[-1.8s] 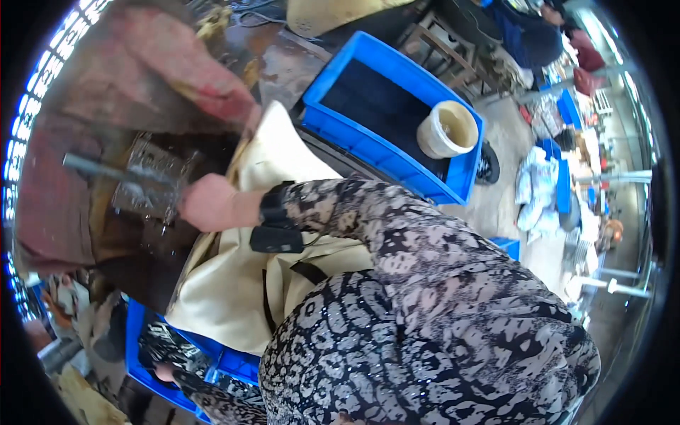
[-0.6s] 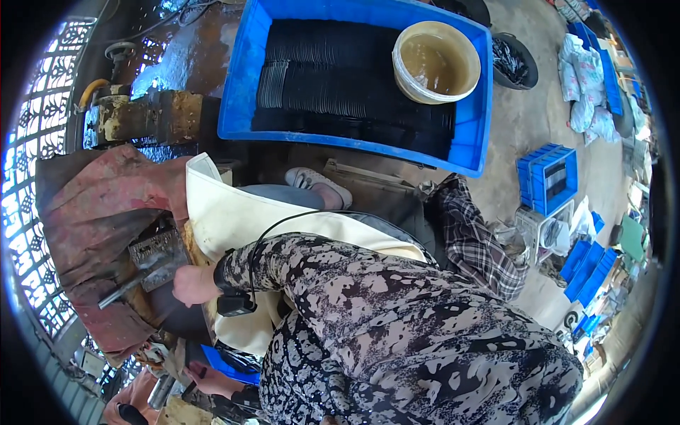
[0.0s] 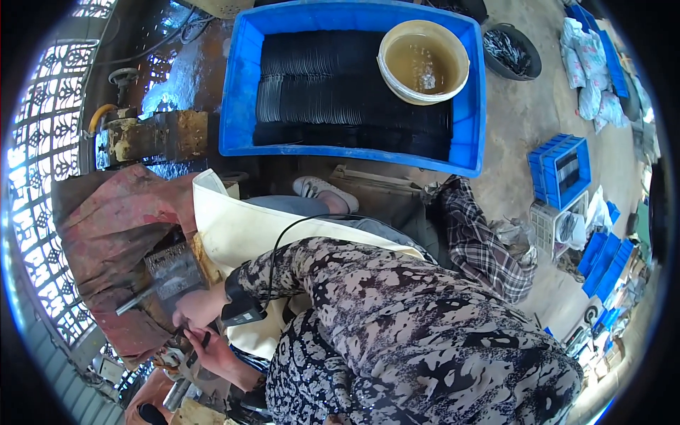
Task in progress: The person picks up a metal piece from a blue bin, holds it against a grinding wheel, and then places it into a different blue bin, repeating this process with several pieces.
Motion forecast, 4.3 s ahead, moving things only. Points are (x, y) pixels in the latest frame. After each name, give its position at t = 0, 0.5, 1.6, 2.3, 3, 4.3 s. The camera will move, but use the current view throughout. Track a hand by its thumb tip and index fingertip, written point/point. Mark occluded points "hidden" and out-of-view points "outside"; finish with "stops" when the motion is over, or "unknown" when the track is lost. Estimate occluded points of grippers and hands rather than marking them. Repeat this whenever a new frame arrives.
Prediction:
hinged metal clamp with lever handle: (159, 285) (159, 285) (159, 285) (159, 285) (160, 309) (162, 301)
bunch of dark metal blades: hidden hidden (180, 278) (126, 299) hidden (122, 312)
left hand: (189, 341)/(186, 329) (201, 336)/(202, 326) (199, 322)/(195, 320) (201, 323)/(188, 320) (204, 319)/(196, 316) (206, 321)/(197, 315)
right hand: (192, 331)/(181, 324) (168, 302)/(175, 298) (186, 281)/(189, 272) (132, 307)/(123, 291) (126, 315)/(121, 305) (126, 315)/(121, 303)

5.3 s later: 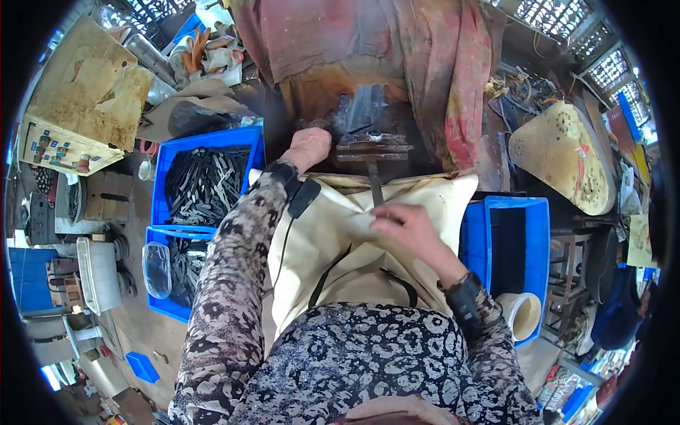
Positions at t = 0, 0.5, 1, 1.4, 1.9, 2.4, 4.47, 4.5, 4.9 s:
hinged metal clamp with lever handle: (373, 165) (378, 189) (372, 166) (375, 166) (370, 165) (347, 121) (366, 85) stops
bunch of dark metal blades: (376, 91) (382, 132) (385, 222) (381, 224) (377, 222) (393, 92) (398, 133) (400, 135) (402, 137)
dark metal blade: (339, 129) (353, 139) (349, 121) (362, 135) hidden hidden hidden hidden hidden
left hand: (327, 146)/(322, 148) (354, 161)/(355, 159) (329, 129)/(344, 119) (335, 138)/(355, 130) (324, 141)/(341, 132) (303, 150)/(304, 138) (223, 255)/(224, 252) (221, 255)/(222, 252) (197, 257)/(196, 253)
right hand: (378, 222)/(378, 215) (385, 118)/(371, 118) (373, 231)/(378, 211) (368, 235)/(374, 215) (365, 237)/(369, 217) (378, 95)/(385, 81) (396, 139)/(402, 135) stops

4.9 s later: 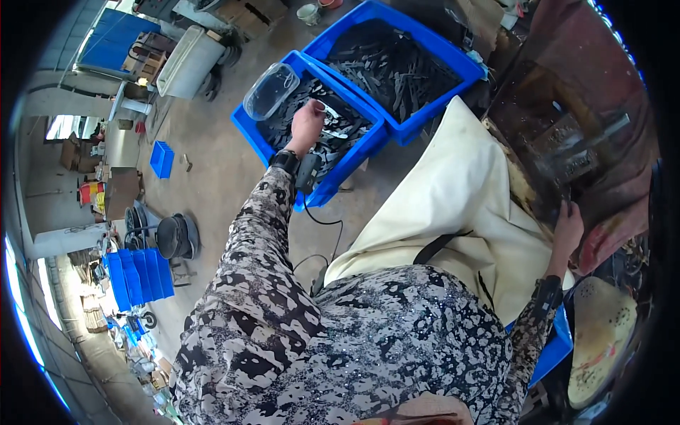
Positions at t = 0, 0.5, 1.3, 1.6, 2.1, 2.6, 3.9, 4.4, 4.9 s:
bunch of dark metal blades: (567, 202) (566, 200) (566, 201) (567, 204) (567, 203) (578, 207) (628, 106) stops
left hand: (321, 115)/(323, 111) (322, 122)/(320, 117) (334, 95)/(337, 86) (390, 83)/(387, 84) (389, 64)/(388, 63) (536, 127)/(554, 126) (523, 129)/(535, 124) (519, 127)/(532, 120) (517, 127)/(530, 122)
right hand: (565, 200)/(569, 200) (565, 201)/(569, 201) (565, 202)/(569, 203) (565, 203)/(568, 205) (564, 202)/(568, 205) (573, 213)/(571, 201) (623, 105)/(627, 115) stops

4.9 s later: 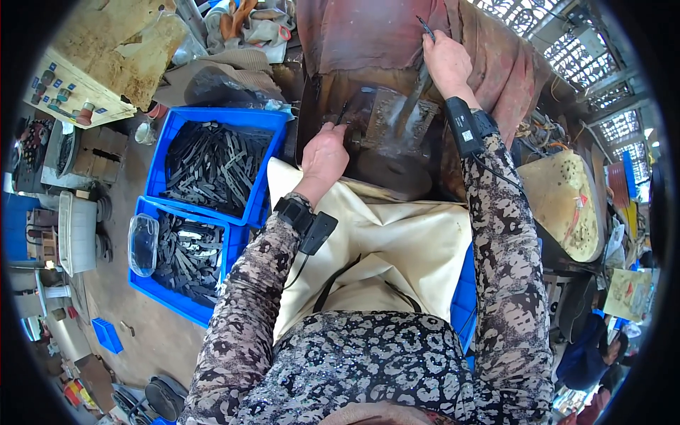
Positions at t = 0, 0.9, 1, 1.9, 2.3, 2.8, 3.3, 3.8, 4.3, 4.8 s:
hinged metal clamp with lever handle: (410, 106) (410, 107) (408, 107) (415, 130) (453, 195) (462, 211) (462, 211) (440, 189) (432, 186) (424, 179)
bunch of dark metal blades: (426, 29) (425, 28) (422, 27) (440, 92) (403, 239) (445, 183) (435, 151) (412, 236) (407, 242) (404, 240)
dark metal blade: (342, 115) (344, 114) (343, 115) (340, 105) (370, 119) (385, 135) (385, 131) (385, 127) (393, 144) hidden
left hand: (334, 144)/(343, 130) (335, 145)/(342, 133) (334, 144)/(341, 133) (333, 134)/(341, 123) (351, 137)/(356, 136) (353, 148)/(346, 149) (380, 170)/(400, 152) (362, 130)/(372, 125) (365, 140)/(383, 136) (360, 136)/(375, 131)
right hand: (425, 37)/(434, 41) (423, 36)/(432, 40) (422, 35)/(431, 40) (430, 95)/(436, 94) (403, 242)/(407, 229) (428, 199)/(423, 197) (432, 146)/(427, 141) (401, 243)/(405, 223) (393, 255)/(401, 233) (402, 241)/(410, 226)

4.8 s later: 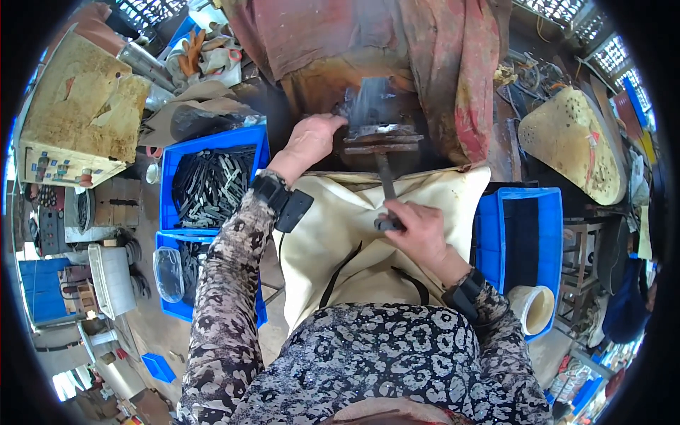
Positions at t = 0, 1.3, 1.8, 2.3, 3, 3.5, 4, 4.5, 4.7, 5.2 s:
hinged metal clamp with lever handle: (381, 157) (372, 83) stops
bunch of dark metal blades: (388, 223) (384, 75) (375, 142) (380, 148) (367, 150) (379, 136) (425, 28) (359, 6) stops
dark metal blade: hidden hidden hidden hidden hidden (349, 150) (309, 138) (323, 109) stops
left hand: (329, 130)/(343, 121) (329, 140)/(328, 138) (373, 149)/(381, 142) (374, 155)/(377, 152) (355, 151)/(353, 153) (340, 141)/(341, 144) (308, 123)/(317, 121) (323, 135)/(322, 117) (317, 135)/(316, 117) (316, 141)/(330, 127)
right hand: (388, 224)/(389, 207) (375, 90)/(375, 88) (374, 158)/(369, 156) (383, 157)/(381, 149) (367, 161)/(359, 162) (372, 140)/(364, 141) (409, 36)/(414, 36) (356, 18)/(374, 15) stops

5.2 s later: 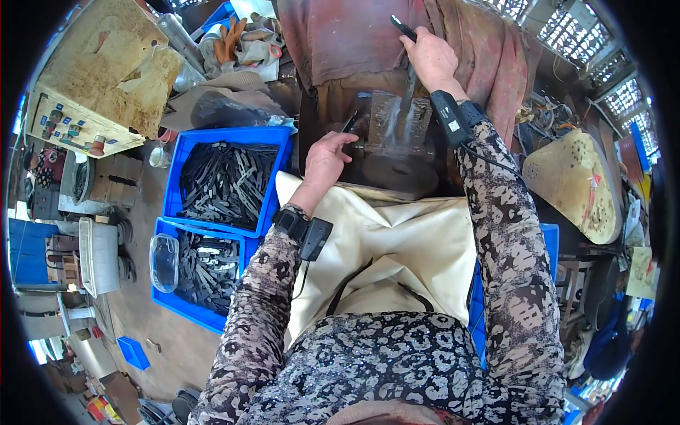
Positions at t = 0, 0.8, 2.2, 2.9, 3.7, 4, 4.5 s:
hinged metal clamp with lever handle: (405, 106) (406, 108) (405, 108) (400, 128) (401, 180) stops
bunch of dark metal blades: (404, 29) (403, 30) (410, 32) (438, 110) (441, 192) (442, 174) (433, 171)
dark metal blade: (350, 123) (350, 131) (349, 129) (348, 106) (372, 125) (381, 132) (385, 138)
left hand: (340, 152)/(356, 141) (338, 155)/(347, 147) (350, 155)/(351, 155) (347, 138)/(352, 121) (354, 151)/(351, 153) (370, 151)/(370, 154) (399, 195)/(403, 182)
right hand: (402, 38)/(418, 39) (402, 38)/(418, 41) (407, 39)/(421, 36) (423, 116)/(430, 116) (433, 207)/(423, 204) (437, 174)/(430, 166) (427, 172)/(423, 164)

